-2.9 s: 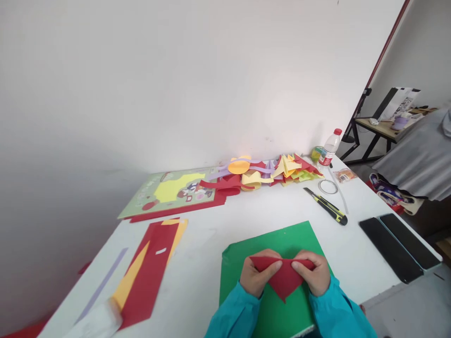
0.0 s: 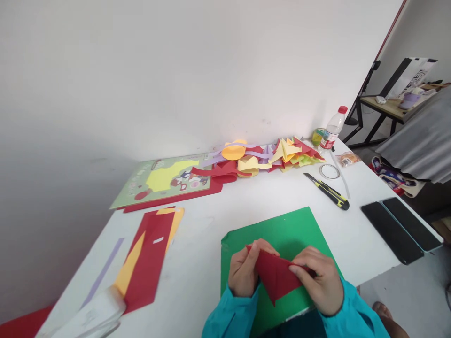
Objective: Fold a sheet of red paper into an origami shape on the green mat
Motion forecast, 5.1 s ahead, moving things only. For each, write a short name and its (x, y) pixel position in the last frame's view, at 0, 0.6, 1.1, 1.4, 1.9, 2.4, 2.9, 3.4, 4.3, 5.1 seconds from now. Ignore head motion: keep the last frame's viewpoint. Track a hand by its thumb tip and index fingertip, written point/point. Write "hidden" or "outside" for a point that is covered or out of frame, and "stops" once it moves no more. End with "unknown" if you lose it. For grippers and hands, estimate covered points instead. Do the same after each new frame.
folded red paper: (276, 276) (281, 281) (283, 279) (284, 278) (282, 274) (283, 277) (283, 280) (302, 275) (280, 272) (288, 281)
left hand: (258, 242)/(273, 257) (271, 260)/(291, 263) (273, 261)/(278, 262) (271, 257)/(272, 257) (258, 244)/(269, 249) (268, 255)/(273, 261) (265, 251)/(269, 257) (298, 259)/(300, 263) (270, 251)/(270, 263) (290, 266)/(283, 266)
right hand: (293, 264)/(290, 271) (287, 272)/(282, 276) (291, 271)/(285, 279) (289, 269)/(284, 276) (290, 268)/(284, 275) (291, 270)/(285, 277) (288, 268)/(282, 275) (305, 255)/(300, 264) (296, 253)/(300, 269) (287, 261)/(280, 246)

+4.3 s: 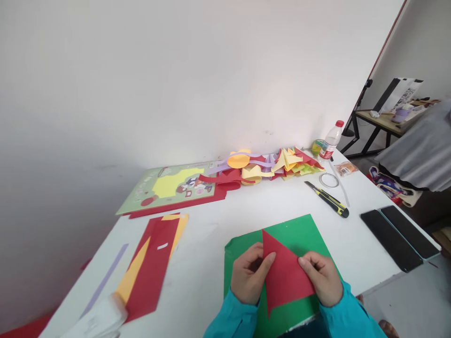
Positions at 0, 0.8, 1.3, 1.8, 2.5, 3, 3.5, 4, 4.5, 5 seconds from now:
folded red paper: (285, 275) (293, 282) (291, 286) (289, 275) (283, 246) (280, 252) (295, 254) (288, 251) (283, 259) (283, 262)
left hand: (275, 253)/(275, 266) (294, 267)/(288, 268) (286, 262)/(274, 261) (289, 257)/(286, 247) (281, 264)/(287, 268) (277, 291)/(281, 274) (285, 264)/(278, 244) (277, 235)/(281, 232) (278, 239)/(278, 243) (277, 239)/(281, 236)
right hand: (300, 257)/(304, 274) (291, 263)/(284, 250) (298, 260)/(305, 261) (298, 247)/(299, 249) (304, 253)/(298, 254) (292, 279)/(289, 271) (280, 311)/(278, 294) (285, 288)/(286, 266) (291, 257)/(289, 243) (289, 259)/(290, 242)

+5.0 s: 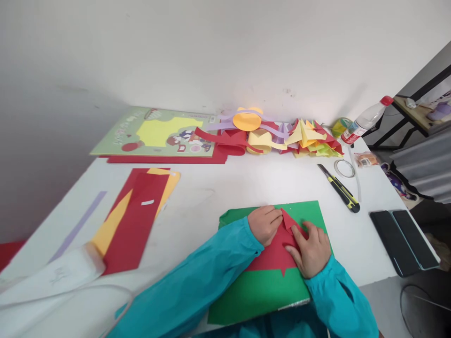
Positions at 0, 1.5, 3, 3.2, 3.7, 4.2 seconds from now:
left hand: (280, 222)/(284, 220) (278, 223)/(280, 226) (287, 230)/(290, 229) (287, 232)/(292, 228) (281, 228)/(284, 220) (285, 230)/(289, 223)
right hand: (288, 244)/(292, 227) (291, 229)/(289, 231) (291, 225)/(292, 231) (292, 225)/(292, 231) (293, 224)/(292, 232) (295, 229)/(292, 226)

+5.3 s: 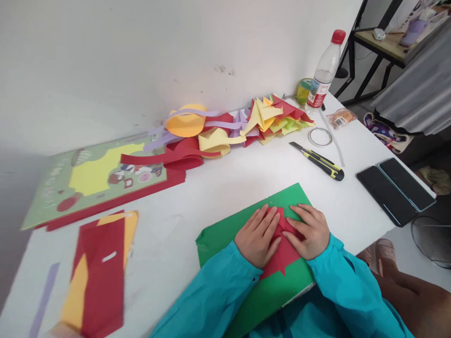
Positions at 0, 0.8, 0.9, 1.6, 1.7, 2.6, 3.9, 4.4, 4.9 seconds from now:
left hand: (279, 237)/(282, 215) (280, 237)/(282, 216) (280, 236)/(282, 216) (277, 238)/(271, 214) (278, 238)/(272, 214) (279, 241)/(275, 217) (282, 262)/(282, 232) (282, 262)/(287, 228) (281, 261)/(283, 233)
right hand: (286, 230)/(286, 220) (286, 230)/(286, 219) (285, 231)/(284, 216) (284, 228)/(281, 218) (283, 228)/(281, 219) (283, 230)/(281, 219) (269, 232)/(272, 209) (288, 224)/(284, 209) (271, 229)/(275, 207)

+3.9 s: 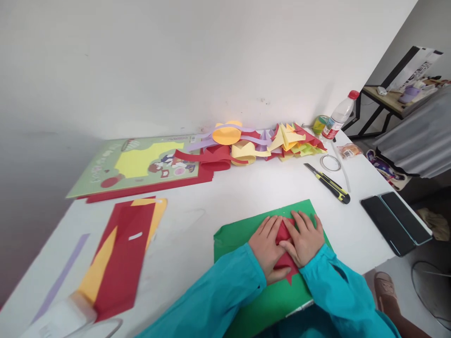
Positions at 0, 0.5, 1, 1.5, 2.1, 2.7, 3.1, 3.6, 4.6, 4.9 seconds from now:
left hand: (289, 271)/(291, 242) (289, 271)/(296, 238) (288, 270)/(292, 242) (291, 271)/(293, 239) (288, 267)/(293, 238) (286, 264)/(285, 241) (287, 264)/(287, 239) (286, 268)/(292, 236) (290, 266)/(287, 230) (290, 269)/(292, 235)
right hand: (281, 239)/(284, 219) (298, 234)/(295, 220) (282, 236)/(287, 218) (289, 239)/(293, 220) (282, 239)/(283, 218) (273, 238)/(277, 217) (275, 240)/(279, 219) (284, 244)/(286, 230) (294, 259)/(292, 241) (299, 261)/(297, 248)

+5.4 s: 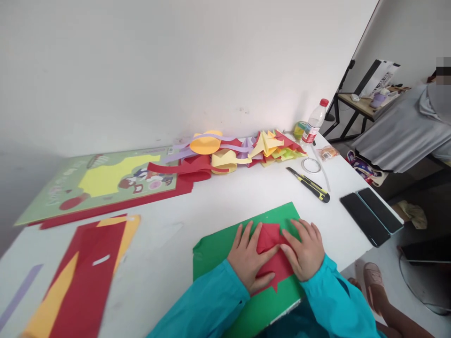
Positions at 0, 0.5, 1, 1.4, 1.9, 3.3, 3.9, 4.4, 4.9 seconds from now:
folded red paper: (273, 258) (273, 260) (271, 262) (270, 261) (272, 261) (277, 260) (262, 266) stops
left hand: (271, 274)/(281, 247) (276, 278)/(278, 249) (274, 273)/(279, 244) (276, 276)/(278, 246) (275, 278)/(280, 248) (271, 274)/(281, 243) (255, 249)/(263, 234) (249, 246)/(261, 235) (250, 232)/(256, 229)
right hand: (281, 246)/(280, 233) (276, 241)/(280, 228) (261, 238)/(268, 223) (270, 237)/(273, 225) (278, 241)/(280, 227) (302, 259)/(306, 253) (273, 263)/(273, 244) (270, 234)/(265, 228) (261, 232)/(254, 218)

